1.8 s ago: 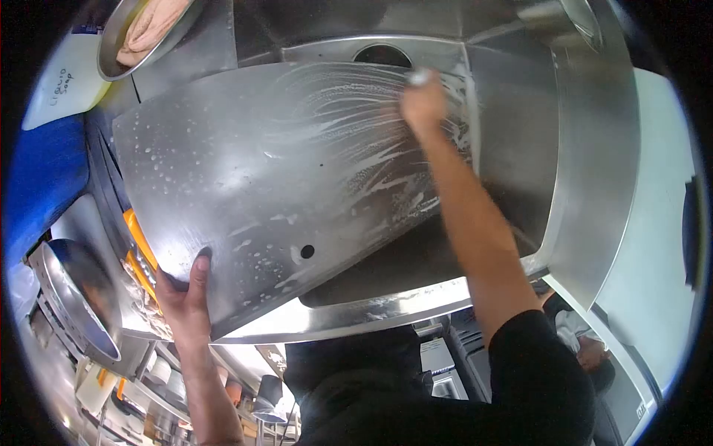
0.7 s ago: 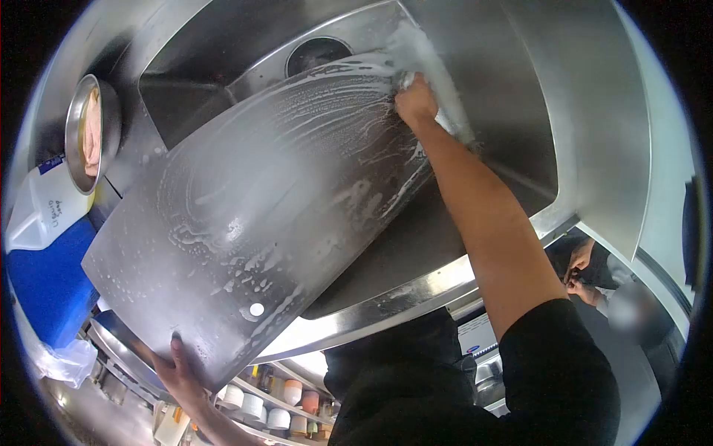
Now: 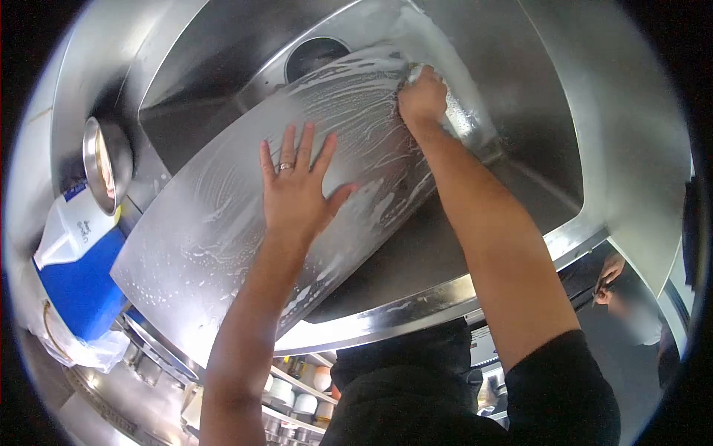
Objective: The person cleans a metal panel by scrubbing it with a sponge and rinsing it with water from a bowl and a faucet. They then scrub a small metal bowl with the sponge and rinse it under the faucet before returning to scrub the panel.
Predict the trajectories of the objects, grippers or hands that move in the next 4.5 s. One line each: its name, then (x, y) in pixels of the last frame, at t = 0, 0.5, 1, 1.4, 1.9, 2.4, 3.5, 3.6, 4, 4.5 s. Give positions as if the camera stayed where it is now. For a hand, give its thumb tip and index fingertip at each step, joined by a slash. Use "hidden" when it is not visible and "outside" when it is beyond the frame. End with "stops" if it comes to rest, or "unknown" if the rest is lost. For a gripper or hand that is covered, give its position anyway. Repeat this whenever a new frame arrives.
large rectangular metal panel: (284, 195) (307, 167) (299, 168) (296, 168) hidden hidden hidden hidden (301, 170) hidden
soapy sponge: (413, 75) (399, 46) (387, 42) (388, 40) (384, 42) (382, 37) (375, 47) (401, 57) (390, 64) (464, 134)
right hand: (405, 84)/(422, 71) (396, 58)/(398, 41) (381, 55)/(383, 37) (393, 54)/(392, 36) (382, 48)/(384, 38) (382, 50)/(385, 32) (373, 59)/(378, 40) (393, 69)/(400, 54) (391, 74)/(396, 57) (437, 137)/(441, 137)

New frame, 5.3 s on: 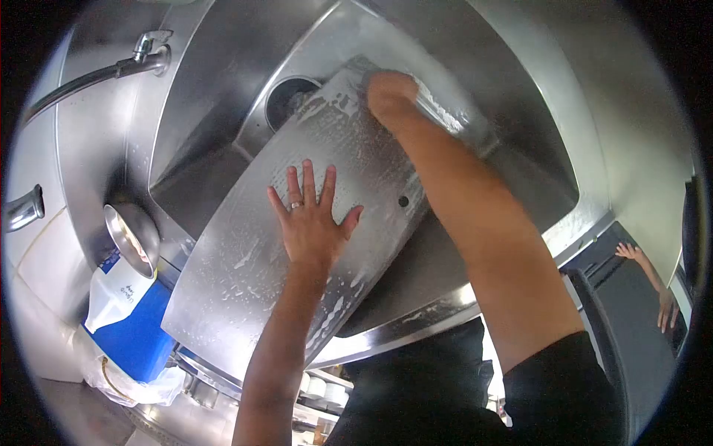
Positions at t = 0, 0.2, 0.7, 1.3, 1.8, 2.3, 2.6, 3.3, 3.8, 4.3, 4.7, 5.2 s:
large rectangular metal panel: hidden hidden (306, 217) (305, 218) (306, 217) (310, 218) (310, 214) (306, 216) (299, 219) (287, 245) (296, 244) (287, 264)
soapy sponge: (375, 80) (395, 98) (373, 79) (309, 89) (325, 124) (447, 128) (411, 174) (366, 110) (361, 112) (414, 95) (285, 112) (172, 302)
right hand: (382, 90)/(385, 93) (397, 106)/(398, 105) (379, 85)/(379, 85) (313, 97)/(316, 92) (334, 128)/(321, 119) (439, 145)/(444, 133) (403, 198)/(405, 192) (369, 120)/(374, 118) (361, 124)/(363, 120) (411, 107)/(404, 88) (252, 167)/(237, 128) (175, 360)/(154, 341)

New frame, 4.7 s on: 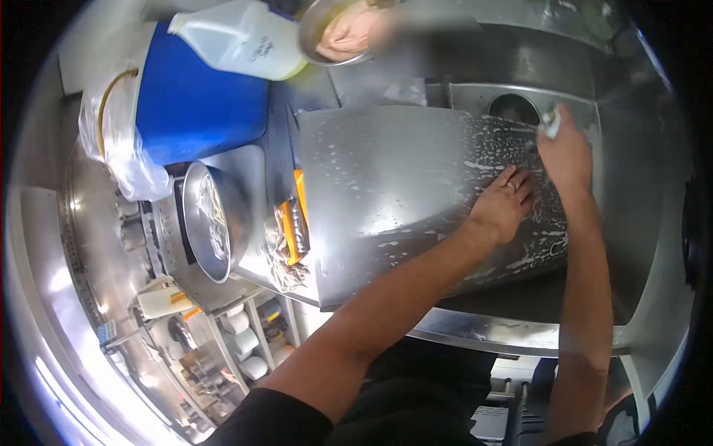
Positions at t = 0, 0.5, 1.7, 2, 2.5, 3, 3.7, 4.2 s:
large rectangular metal panel: (429, 195) (435, 200) (471, 203) (457, 208) (478, 190) (456, 194) (460, 202) (460, 202)
soapy sponge: (550, 123) (358, 98) hidden hidden hidden hidden hidden hidden
small metal bowl: (514, 111) (514, 111) (514, 111) (514, 111) (514, 111) (512, 115) (573, 99) (636, 85)
left hand: (520, 214)/(529, 196) (435, 276)/(442, 249) (540, 237)/(529, 186) (484, 178)/(452, 127) (345, 173)/(319, 176) (346, 184)/(321, 188) (583, 131)/(552, 128) (623, 70)/(612, 34)
right hand: (543, 127)/(557, 103) (286, 144)/(288, 96) (597, 51)/(596, 13) (577, 73)/(580, 31) (567, 60)/(560, 64) (527, 110)/(531, 106) (599, 102)/(594, 92) (635, 79)/(627, 58)

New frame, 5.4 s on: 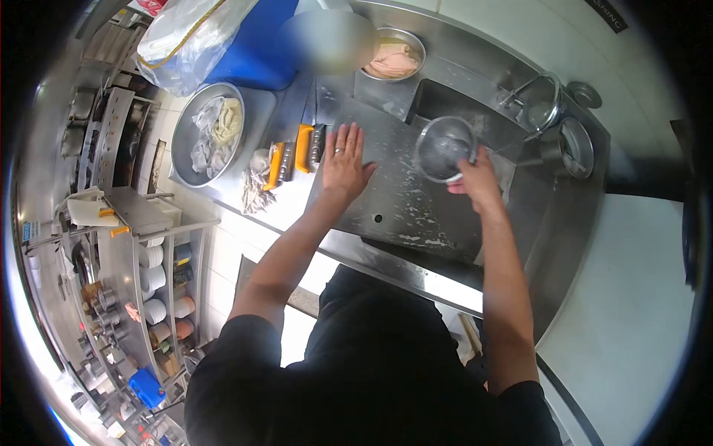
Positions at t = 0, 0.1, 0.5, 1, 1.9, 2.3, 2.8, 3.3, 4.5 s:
large rectangular metal panel: (396, 184) (392, 184) (396, 179) (410, 181) (402, 181) (402, 181) (401, 182) (409, 186) (416, 188)
small metal bowl: (447, 149) (418, 136) (463, 138) (509, 148) (461, 151) (507, 153) (447, 166) (492, 169) (497, 161)
left hand: (375, 163)/(360, 129) (379, 153)/(366, 119) (410, 175)/(413, 146) (391, 167)/(388, 135) (322, 171)/(314, 143) (331, 198)/(325, 170) (388, 235)/(394, 212) (406, 216)/(417, 186) (446, 175)/(440, 171)
right hand: (459, 160)/(470, 144) (428, 150)/(444, 130) (468, 153)/(488, 143) (511, 167)/(511, 163) (467, 166)/(474, 159) (507, 171)/(506, 167) (459, 183)/(468, 168) (498, 182)/(506, 174) (504, 174)/(509, 172)

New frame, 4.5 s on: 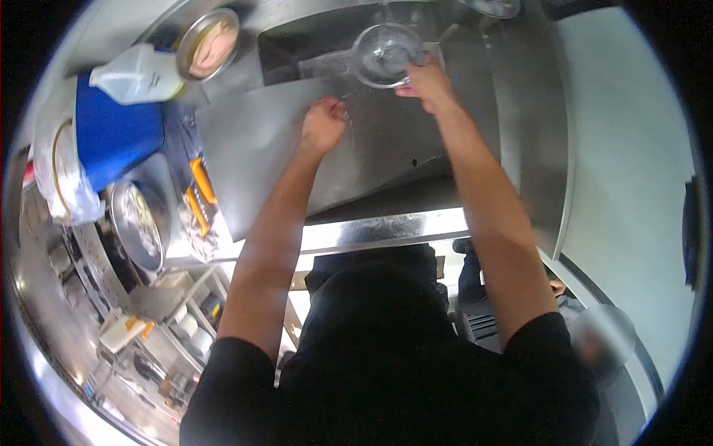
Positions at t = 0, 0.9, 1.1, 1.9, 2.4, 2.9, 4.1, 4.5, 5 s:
large rectangular metal panel: (317, 147) (317, 147) (317, 147) (311, 146) (307, 152) (295, 153) (298, 154) (295, 155) (287, 156)
small metal bowl: (387, 56) (401, 112) (412, 144) (378, 66) (379, 48) (373, 53) (444, 73) (452, 106) (465, 92)
left hand: (341, 108)/(335, 107) (383, 123)/(367, 92) (391, 145)/(386, 109) (211, 181)/(206, 198) (213, 180)/(215, 204) (196, 191)/(198, 209) (192, 193)/(195, 213) (185, 198)/(191, 219) (167, 220)/(174, 238)
right hand: (404, 64)/(415, 57) (418, 115)/(415, 110) (418, 146)/(417, 144) (396, 75)/(396, 72) (402, 51)/(407, 48) (398, 53)/(400, 47) (457, 87)/(475, 72) (475, 110)/(480, 109) (487, 101)/(486, 105)

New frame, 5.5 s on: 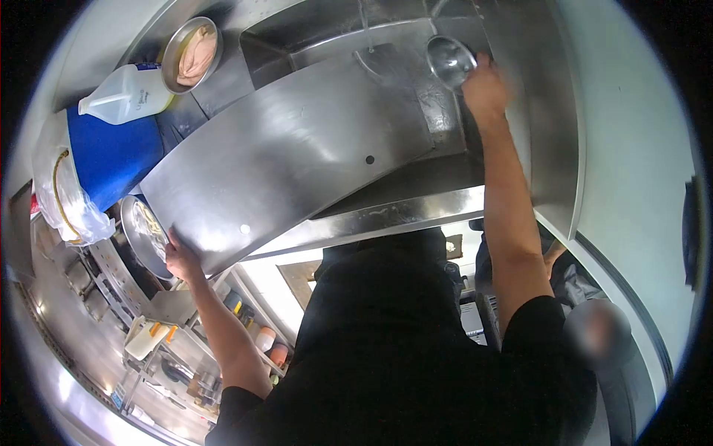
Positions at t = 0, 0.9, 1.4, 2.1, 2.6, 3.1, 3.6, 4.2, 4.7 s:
soapy sponge: hidden hidden hidden outside outside (424, 96) (402, 122) (398, 127) (389, 143)
small metal bowl: (451, 61) (443, 105) stops
right hand: (476, 69)/(483, 60) (402, 140)/(400, 113) (397, 152)/(398, 126) outside outside (421, 104)/(437, 96) (409, 132)/(414, 120) (406, 135)/(408, 123) (400, 155)/(400, 142)

